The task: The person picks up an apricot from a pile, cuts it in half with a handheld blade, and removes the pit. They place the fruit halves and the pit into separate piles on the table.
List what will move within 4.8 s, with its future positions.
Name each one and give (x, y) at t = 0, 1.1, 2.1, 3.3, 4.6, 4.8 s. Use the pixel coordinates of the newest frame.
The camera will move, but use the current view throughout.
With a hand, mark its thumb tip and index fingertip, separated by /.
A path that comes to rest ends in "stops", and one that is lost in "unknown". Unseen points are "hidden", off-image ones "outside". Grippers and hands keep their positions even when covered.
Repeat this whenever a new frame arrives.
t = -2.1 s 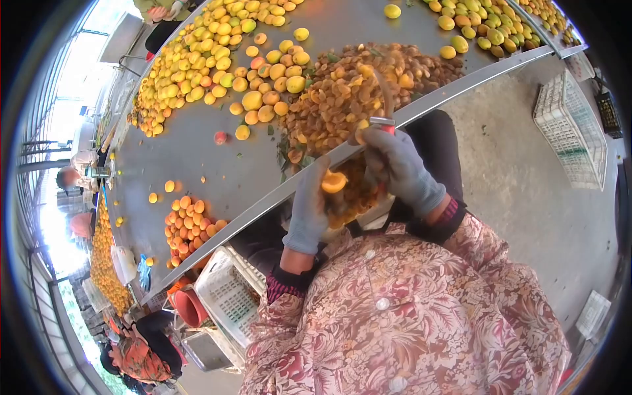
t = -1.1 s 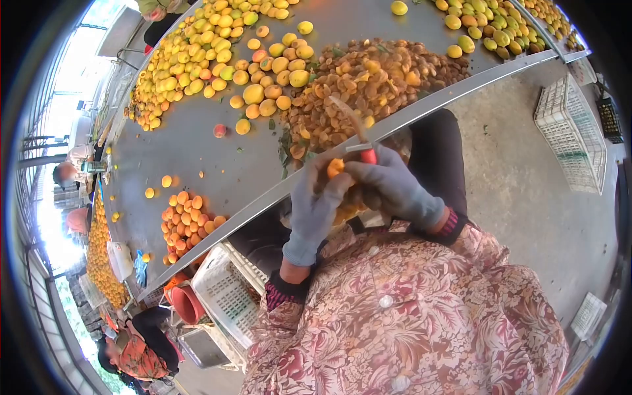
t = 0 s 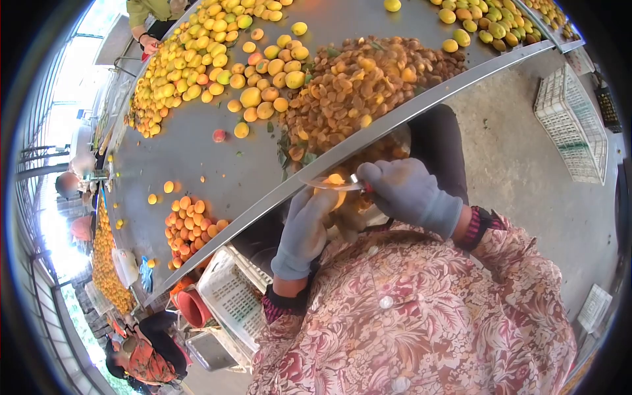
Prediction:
curved knife with red handle: (355, 185) (396, 120) (387, 183) (377, 188) (348, 183) (342, 177)
red-blushed apricot: (219, 135) (219, 135) (297, 158) (309, 171) (300, 161) (303, 156)
left hand: (326, 188)/(349, 189) (213, 146)/(207, 129) (309, 174)/(298, 131) (294, 181)/(320, 158) (290, 165)/(308, 143) (285, 161)/(314, 138)
right hand: (374, 188)/(371, 177) (383, 128)/(379, 130) (379, 184)/(372, 191) (366, 205)/(380, 210) (348, 199)/(366, 194) (339, 192)/(361, 188)

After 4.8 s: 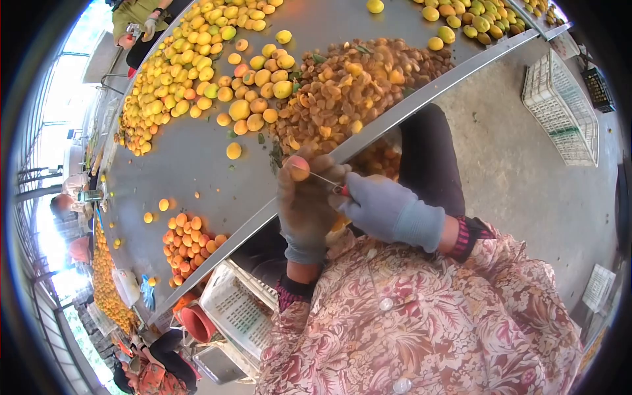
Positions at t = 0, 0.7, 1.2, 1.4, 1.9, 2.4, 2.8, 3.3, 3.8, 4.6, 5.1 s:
curved knife with red handle: (338, 187) (338, 183) (343, 182) (347, 179) (347, 177) (385, 165) (360, 150) (352, 146) (351, 132) (420, 94) (434, 92)
red-blushed apricot: (297, 168) (311, 161) (312, 156) (314, 153) (326, 156) (306, 167) (340, 181) hidden hidden (326, 171) (352, 172)
left hand: (279, 174)/(307, 150) (297, 167)/(319, 145) (293, 161)/(331, 146) (293, 159)/(331, 139) (298, 158)/(342, 154) (291, 164)/(324, 166) (349, 184)/(328, 171) (340, 164)/(334, 163) (314, 138)/(330, 138) (305, 171)/(339, 153) (331, 165)/(364, 150)
right hand: (336, 201)/(357, 196) (334, 194)/(352, 193) (341, 195)/(357, 185) (344, 193)/(362, 183) (346, 193)/(361, 181) (367, 176)/(368, 183) (341, 157)/(337, 166) (329, 144)/(333, 160) (331, 133)/(340, 143) (393, 99)/(366, 84) (411, 81)/(378, 68)

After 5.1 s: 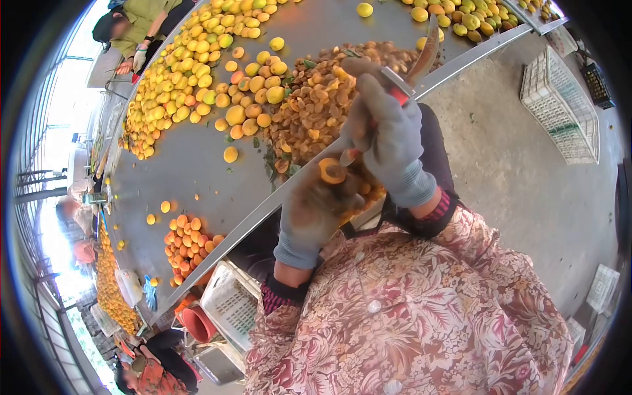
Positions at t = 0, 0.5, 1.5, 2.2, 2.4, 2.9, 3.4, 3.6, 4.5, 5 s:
curved knife with red handle: (401, 87) (366, 90) (340, 102) (335, 103) (323, 109) (325, 117) (359, 86) (354, 89) (326, 228) (333, 217)
red-blushed apricot: (332, 171) hidden hidden (312, 141) (301, 144) (307, 172) hidden hidden hidden hidden
yellow apricot: (230, 154) (230, 154) (230, 154) (230, 154) (230, 154) (230, 154) (230, 154) (230, 150) (247, 211) (268, 203)
left hand: (310, 164)/(342, 149) (326, 158)/(331, 156) (282, 138)/(299, 133) (302, 161)/(317, 160) (297, 151)/(317, 143) (298, 170)/(313, 161) (232, 162)/(225, 152) (236, 158)/(228, 141) (269, 220)/(240, 181) (279, 211)/(263, 180)
right hand: (375, 78)/(346, 70) (333, 81)/(319, 76) (325, 85)/(319, 86) (313, 118)/(312, 127) (307, 120)/(305, 129) (312, 126)/(310, 134) (343, 96)/(334, 101) (341, 97)/(335, 103) (320, 247)/(315, 225) (335, 235)/(342, 216)

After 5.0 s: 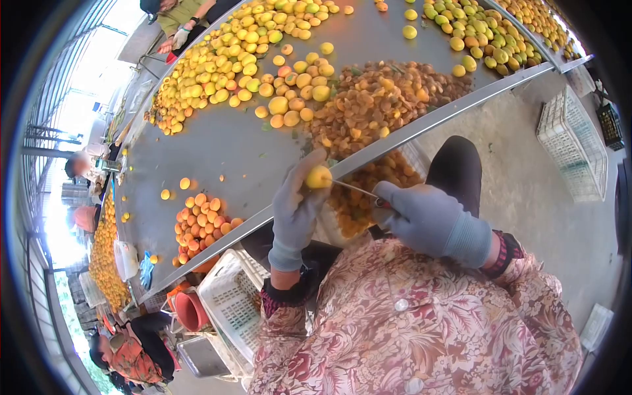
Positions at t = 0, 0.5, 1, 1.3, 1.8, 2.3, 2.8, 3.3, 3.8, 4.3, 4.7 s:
curved knife with red handle: (378, 198) (358, 185) (357, 169) (352, 172) (362, 171) (370, 166) (367, 165) (390, 149) (362, 145) (389, 131) (388, 138)
yellow apricot: (318, 178) (318, 163) (321, 158) (300, 159) (312, 156) (316, 161) (320, 157) (310, 152) (342, 147) (378, 144) (371, 152)
left hand: (326, 187)/(317, 155) (315, 171)/(317, 145) (316, 176)/(326, 154) (297, 159)/(319, 146) (310, 158)/(326, 145) (310, 154)/(332, 144) (313, 147)/(342, 142) (296, 148)/(328, 148) (331, 149)/(350, 149) (345, 164)/(361, 160) (380, 173)/(365, 137)
right hand: (380, 214)/(385, 200) (360, 201)/(361, 182) (357, 190)/(357, 170) (357, 192)/(353, 170) (365, 190)/(359, 170) (376, 187)/(368, 173) (364, 182)/(364, 168) (363, 171)/(364, 164) (344, 157)/(345, 160) (387, 131)/(369, 147) (382, 138)/(369, 156)

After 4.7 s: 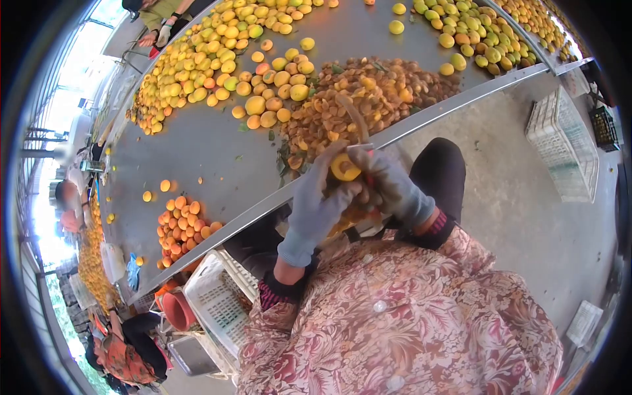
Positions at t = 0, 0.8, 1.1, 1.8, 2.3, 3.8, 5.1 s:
curved knife with red handle: (364, 147) (445, 112) (452, 118) (453, 121) (440, 125) (461, 91) (414, 125)
yellow apricot: (345, 166) (346, 187) (348, 184) (350, 173) (359, 177) (346, 147) (348, 164)
left hand: (354, 185)/(340, 146) (354, 193)/(346, 169) (360, 195)/(349, 156) (336, 178)/(347, 149) (359, 192)/(363, 156) (359, 161)/(356, 125) (362, 176)/(351, 140)
right hand: (358, 148)/(344, 167) (421, 101)/(394, 83) (429, 108)/(402, 85) (423, 108)/(405, 89) (416, 110)/(399, 96) (432, 75)/(403, 54) (384, 113)/(369, 87)

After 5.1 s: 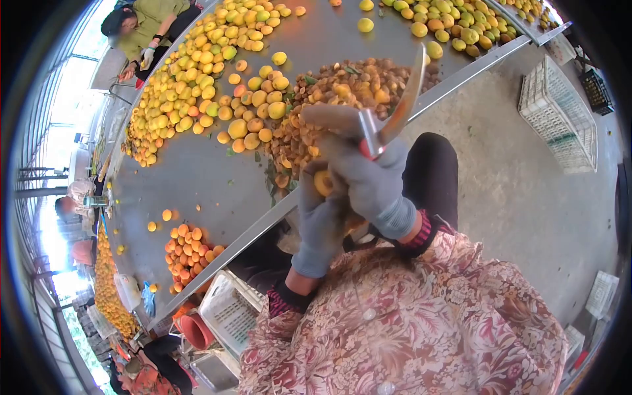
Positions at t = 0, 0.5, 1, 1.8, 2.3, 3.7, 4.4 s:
curved knife with red handle: (373, 138) (410, 113) (369, 142) (354, 123) (383, 138) (371, 127) (365, 138)
yellow apricot: (323, 183) (338, 206) (327, 201) (340, 212) (330, 200) (339, 215) (325, 198)
left hand: (337, 193)/(323, 157) (328, 207)/(347, 172) (317, 186)/(331, 178) (342, 195)/(344, 182) (308, 170)/(333, 179) (337, 180)/(342, 161) (296, 169)/(322, 163)
right hand: (338, 133)/(321, 108) (370, 121)/(340, 91) (331, 143)/(309, 119) (329, 145)/(307, 137) (344, 140)/(332, 121) (347, 140)/(323, 135) (335, 135)/(320, 120)

